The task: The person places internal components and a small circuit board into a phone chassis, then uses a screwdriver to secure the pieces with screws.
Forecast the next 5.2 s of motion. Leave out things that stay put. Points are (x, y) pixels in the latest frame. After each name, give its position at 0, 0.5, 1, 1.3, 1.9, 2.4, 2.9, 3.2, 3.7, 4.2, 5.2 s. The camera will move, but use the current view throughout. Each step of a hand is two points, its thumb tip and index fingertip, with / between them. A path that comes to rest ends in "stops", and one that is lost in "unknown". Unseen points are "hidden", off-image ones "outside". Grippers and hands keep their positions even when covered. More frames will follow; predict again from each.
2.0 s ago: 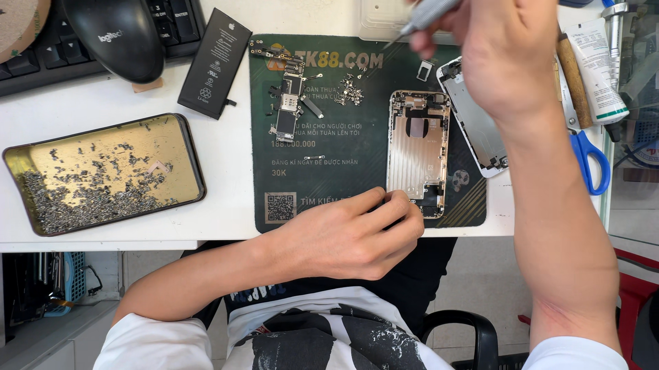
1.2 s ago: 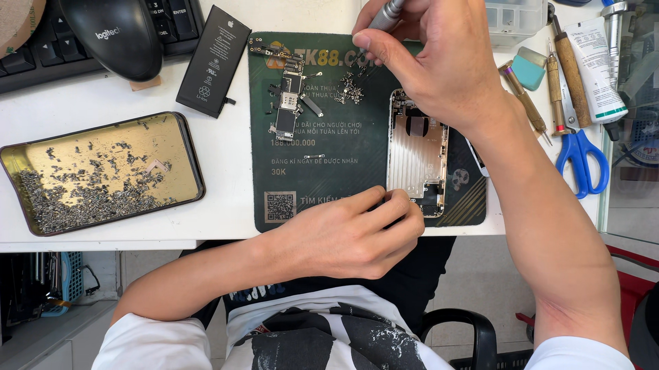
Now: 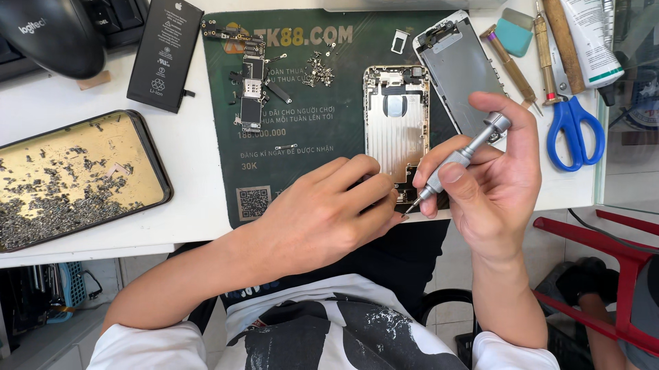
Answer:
silver precision screwdriver: (459, 160) (454, 161) (455, 163) (453, 163) (456, 163) (454, 162) (453, 162) (483, 176) (473, 199) (467, 205) hidden
left hand: (403, 209)/(371, 206) (387, 195)/(372, 209) (402, 205)/(374, 204) (403, 203)/(374, 204) (402, 204)/(372, 207) (403, 208)/(373, 207) (400, 203)/(369, 209) (397, 199)/(376, 201) (384, 190)/(375, 204) (385, 190)/(375, 202) (386, 196)/(366, 211)
right hand: (442, 164)/(470, 107) (433, 166)/(466, 111) (434, 165)/(468, 112) (431, 165)/(467, 114) (435, 167)/(473, 115) (432, 167)/(468, 115) (429, 167)/(466, 116) (458, 180)/(501, 140) (452, 203)/(504, 185) (437, 206)/(457, 194) (423, 219)/(428, 199)

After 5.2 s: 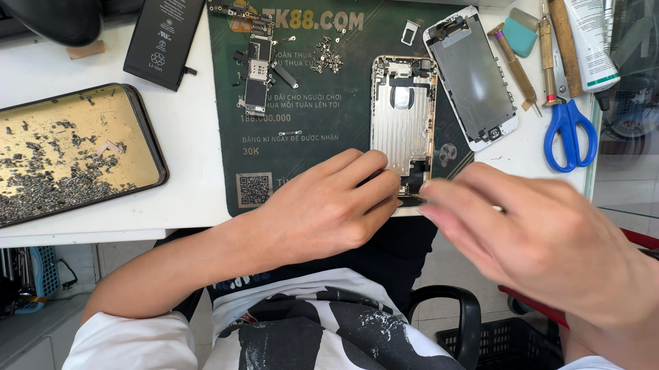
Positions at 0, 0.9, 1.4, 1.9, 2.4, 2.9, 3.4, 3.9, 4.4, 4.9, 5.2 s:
silver precision screwdriver: hidden hidden (555, 175) outside outside outside outside outside outside outside outside
left hand: (393, 185)/(370, 200) (396, 200)/(376, 206) (384, 210)/(389, 196) (396, 199)/(382, 201) (362, 136)/(341, 54) (349, 138)/(323, 66) (355, 136)/(323, 53) (355, 131)/(334, 54) (353, 134)/(329, 48) (354, 130)/(321, 51) (350, 129)/(331, 55)
right hand: (429, 210)/(435, 189) (429, 209)/(433, 192) (482, 178)/(480, 151) outside outside outside outside outside outside outside outside

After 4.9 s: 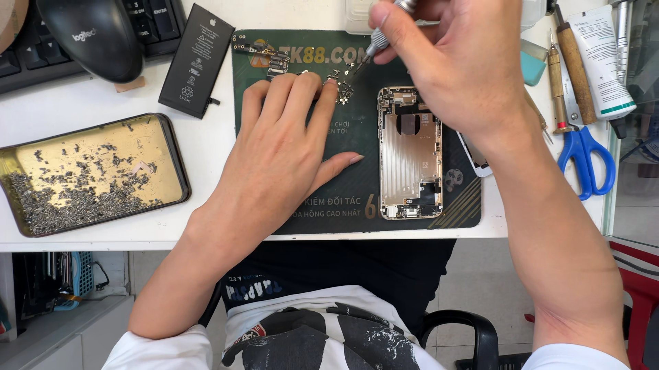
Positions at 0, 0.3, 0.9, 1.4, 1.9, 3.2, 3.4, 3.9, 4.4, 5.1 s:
silver precision screwdriver: (383, 33) (379, 38) (379, 38) (378, 39) (374, 42) (379, 48) stops
left hand: (360, 157)/(327, 88) (355, 156)/(337, 90) (356, 154)/(346, 90) (355, 153)/(343, 102) (343, 147)/(336, 110) (351, 102)/(329, 107) (349, 98)/(331, 106) (340, 94)/(327, 107) (350, 100)/(334, 95) (343, 93)/(329, 107)
right hand: (375, 13)/(384, 0) (369, 19)/(379, 10) (369, 19)/(377, 2) (363, 24)/(376, 21) (356, 32)/(369, 34) (370, 20)/(378, 21) (368, 22)/(379, 22) (371, 21)/(383, 15) (370, 20)/(379, 18) (368, 23)/(378, 19)

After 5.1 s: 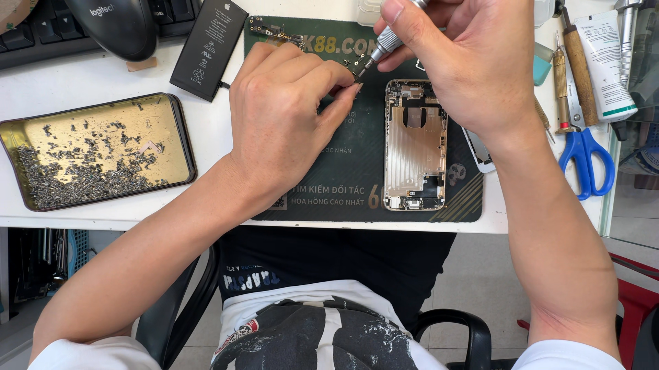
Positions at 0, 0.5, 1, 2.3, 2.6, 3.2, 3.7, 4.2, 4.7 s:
right hand: (383, 9)/(393, 5) (384, 9)/(394, 4) (386, 8)/(397, 7) (386, 11)/(394, 10) (383, 13)/(391, 11) (379, 18)/(389, 20) (379, 19)/(391, 15) stops

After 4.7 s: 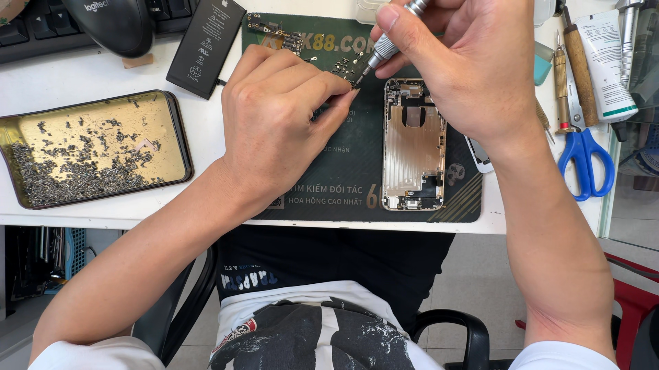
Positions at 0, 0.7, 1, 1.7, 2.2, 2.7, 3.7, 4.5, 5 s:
silver precision screwdriver: (390, 40) (414, 38) (520, 149) (467, 202) (464, 202) (444, 221) (439, 237) (442, 225) (444, 227)
left hand: (349, 79)/(340, 97) (356, 108)/(343, 111) (380, 180)/(380, 173) (388, 175)/(380, 185) (386, 175)/(378, 187) (387, 177)/(380, 185) (384, 181)/(378, 185) stops
right hand: (378, 16)/(389, 8) (408, 8)/outside (494, 147)/(581, 94) (440, 209)/(494, 182) (439, 208)/(489, 181) (441, 227)/(451, 216) (412, 238)/(435, 240) (435, 242)/(449, 229) (432, 239)/(452, 232)

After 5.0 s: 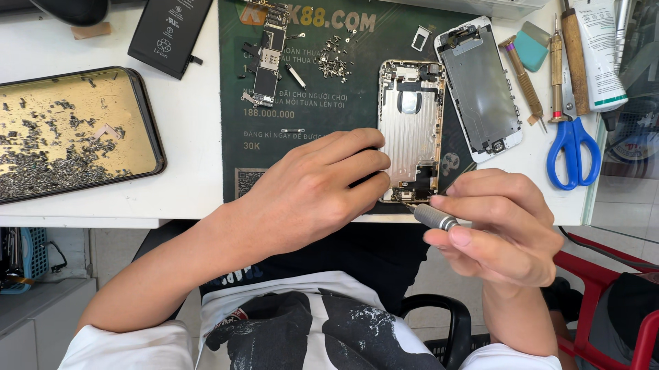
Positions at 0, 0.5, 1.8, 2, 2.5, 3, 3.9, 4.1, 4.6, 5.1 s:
silver precision screwdriver: (446, 223) (463, 222) (475, 177) (474, 177) (469, 176) (468, 175) (467, 176) (467, 175) (465, 176) (483, 216)
left hand: (379, 174)/(370, 182) (379, 172)/(376, 177) (384, 172)/(376, 176) (385, 174)/(377, 178) (389, 179)/(373, 180) (392, 181)/(369, 177) (388, 175)/(370, 181) (386, 175)/(368, 181) (389, 179)/(369, 180) (401, 215)/(393, 180)
right hand: (432, 235)/(455, 228) (451, 233)/(511, 229) (475, 177)/(540, 142) (474, 178)/(538, 142) (469, 177)/(528, 138) (468, 174)/(525, 139) (465, 174)/(522, 139) (465, 174)/(522, 139) (464, 176)/(520, 140) (471, 221)/(553, 212)

